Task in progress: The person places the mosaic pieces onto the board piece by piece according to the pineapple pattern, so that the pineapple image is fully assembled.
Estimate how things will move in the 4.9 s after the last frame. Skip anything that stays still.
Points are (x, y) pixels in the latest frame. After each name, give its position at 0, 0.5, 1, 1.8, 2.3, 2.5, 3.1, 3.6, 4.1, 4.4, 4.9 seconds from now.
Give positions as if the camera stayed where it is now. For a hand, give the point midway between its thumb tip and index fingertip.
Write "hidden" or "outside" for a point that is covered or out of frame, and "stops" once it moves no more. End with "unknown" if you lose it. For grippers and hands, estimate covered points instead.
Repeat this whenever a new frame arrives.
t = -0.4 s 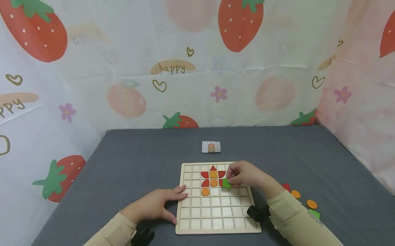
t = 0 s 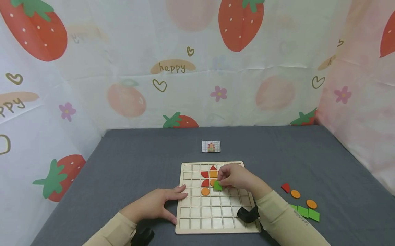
right hand: (215, 178) (213, 182) (213, 183) (215, 183) (233, 175) (243, 173) (274, 178) (280, 185) (284, 191) (284, 190) (282, 186)

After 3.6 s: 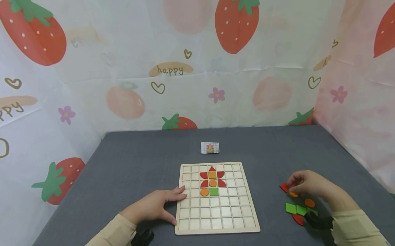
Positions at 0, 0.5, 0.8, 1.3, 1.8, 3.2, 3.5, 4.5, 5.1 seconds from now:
orange round tile: (294, 194) (293, 195) (293, 195) (291, 191) (279, 181) (226, 186) (223, 188) stops
right hand: (279, 184) (282, 190) (283, 190) (280, 186) (268, 176) (221, 180) (219, 182) (221, 184) (222, 183)

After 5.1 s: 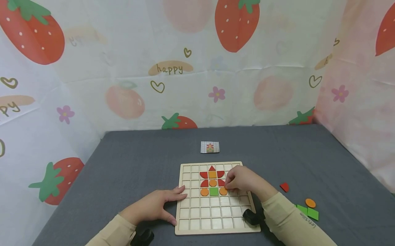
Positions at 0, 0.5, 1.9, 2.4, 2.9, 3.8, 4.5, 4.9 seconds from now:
green square tile: (291, 208) (291, 208) (291, 208) (291, 208) (289, 207) (249, 191) (216, 195) (209, 197)
right hand: (222, 183) (234, 175) (279, 199) (281, 202) (280, 199) (243, 183) (214, 186) (208, 189)

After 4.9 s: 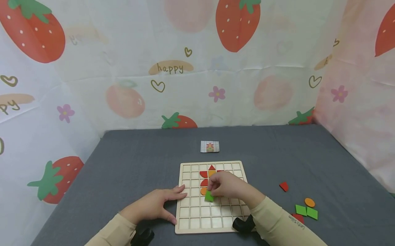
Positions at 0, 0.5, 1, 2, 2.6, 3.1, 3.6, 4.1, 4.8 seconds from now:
right hand: (208, 188) (205, 190) (203, 192) (210, 185) (234, 176) (262, 173) (280, 181) (290, 193) (293, 202)

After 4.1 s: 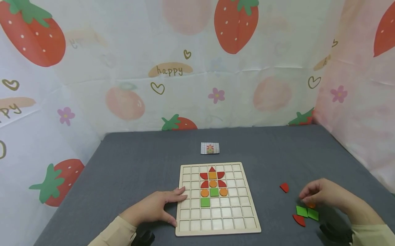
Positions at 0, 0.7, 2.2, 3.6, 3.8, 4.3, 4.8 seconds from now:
green square tile: (302, 211) (302, 211) (279, 193) (225, 199) stops
right hand: (291, 194) (293, 203) (273, 187) (222, 191) (222, 192) (223, 194) (232, 187)

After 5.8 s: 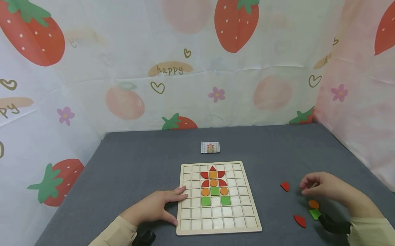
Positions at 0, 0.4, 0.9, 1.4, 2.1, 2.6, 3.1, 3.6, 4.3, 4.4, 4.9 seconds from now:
orange round tile: (314, 204) (314, 204) (314, 205) (311, 205) (262, 189) (229, 191) (213, 197) (215, 199) stops
right hand: (291, 186) (300, 196) (301, 199) (298, 198) (254, 184) (224, 184) (210, 189) (212, 191) (213, 194) (213, 192) (229, 176)

